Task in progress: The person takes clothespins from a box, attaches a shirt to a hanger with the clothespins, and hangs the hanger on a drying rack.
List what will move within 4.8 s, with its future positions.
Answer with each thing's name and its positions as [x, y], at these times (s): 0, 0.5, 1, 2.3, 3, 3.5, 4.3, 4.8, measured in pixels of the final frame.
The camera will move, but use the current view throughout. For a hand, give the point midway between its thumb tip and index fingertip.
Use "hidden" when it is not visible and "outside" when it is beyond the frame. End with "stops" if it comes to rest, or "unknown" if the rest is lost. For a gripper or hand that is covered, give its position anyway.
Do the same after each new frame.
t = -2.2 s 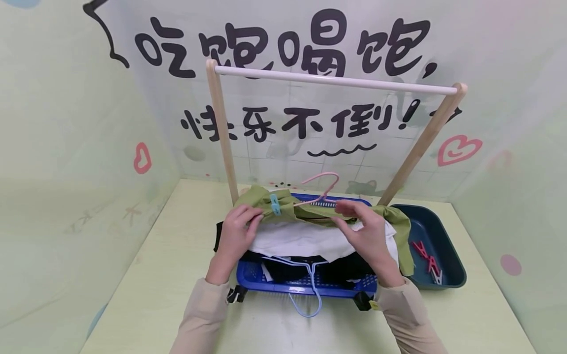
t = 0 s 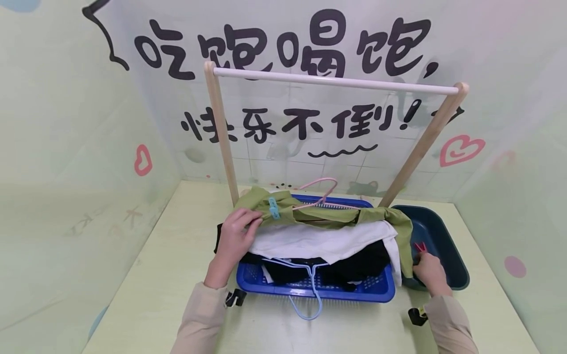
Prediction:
teal clothespin: hidden hidden [420, 249] [376, 211] [372, 209] [372, 207] [373, 207] [383, 202]
right hand: [408, 267] [410, 266] [418, 251] [376, 208] [370, 207] [366, 206] [373, 212] [385, 206]

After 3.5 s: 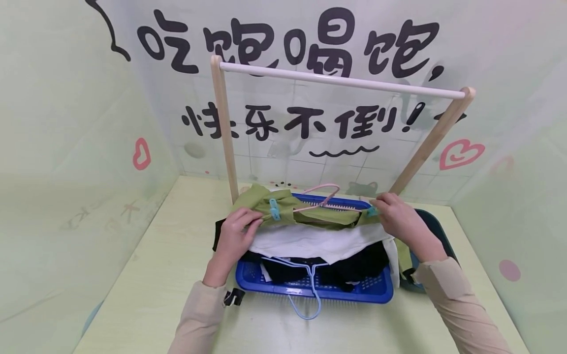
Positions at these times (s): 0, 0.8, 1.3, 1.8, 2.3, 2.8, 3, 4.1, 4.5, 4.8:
green T-shirt: [315, 214] [317, 216] [321, 213] [333, 209] [351, 195] [349, 190] [348, 191] [345, 193] [346, 192] [349, 190]
pink hanger: [323, 203] [322, 203] [325, 197] [337, 180] [364, 138] [374, 122] [373, 124] [365, 131] [366, 129] [369, 129]
teal clothespin: [275, 209] [273, 210] [274, 203] [282, 187] [307, 140] [321, 123] [318, 124] [318, 129] [320, 126] [324, 122]
teal clothespin: [374, 208] [375, 208] [385, 203] [402, 195] [428, 180] [439, 171] [436, 173] [428, 183] stops
left hand: [255, 218] [253, 218] [256, 210] [265, 192] [287, 150] [299, 133] stops
right hand: [367, 207] [374, 213] [386, 207] [406, 202] [433, 186] [443, 182] [442, 184] [432, 195] stops

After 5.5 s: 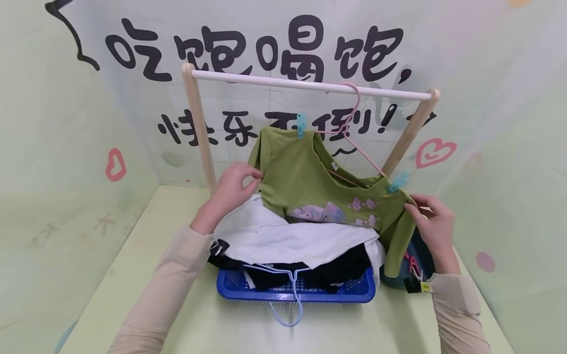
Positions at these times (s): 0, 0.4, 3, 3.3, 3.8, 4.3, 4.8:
white T-shirt: [298, 242] [298, 242] [293, 231] [294, 227] [293, 224] stops
light blue hanger: [291, 273] [291, 273] [298, 244] [294, 229] [297, 217] [297, 213] [296, 209]
red clothespin: hidden hidden hidden [418, 237] [420, 238] [404, 241] [371, 237]
left hand: [253, 178] [236, 197] [223, 238] [223, 232] [221, 228] stops
right hand: [399, 200] [404, 207] [403, 244] [405, 237] [409, 238] [395, 236] [364, 234]

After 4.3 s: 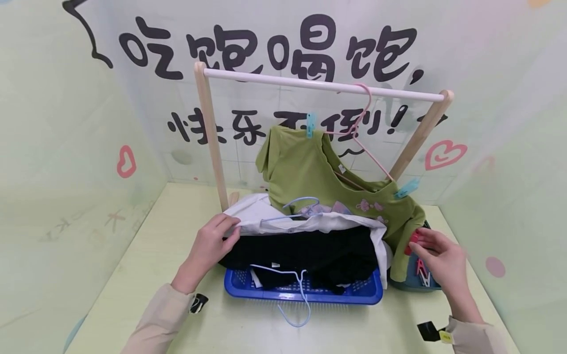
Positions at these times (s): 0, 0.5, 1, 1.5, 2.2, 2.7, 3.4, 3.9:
red clothespin: [413, 243] [380, 238] [330, 231] [285, 234] [245, 217] stops
right hand: [404, 238] [373, 235] [323, 230] [279, 232] [236, 217] [233, 219] [254, 229] [301, 234]

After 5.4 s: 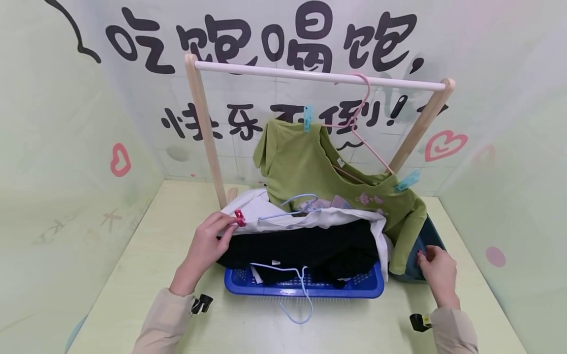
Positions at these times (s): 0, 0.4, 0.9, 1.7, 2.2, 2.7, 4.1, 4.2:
red clothespin: [421, 256] [420, 255] [417, 254] [414, 253] [421, 246] [425, 245] [362, 216] [356, 214]
right hand: [415, 251] [411, 261] [412, 262] [410, 260] [415, 249] [424, 248] [368, 216] [362, 213]

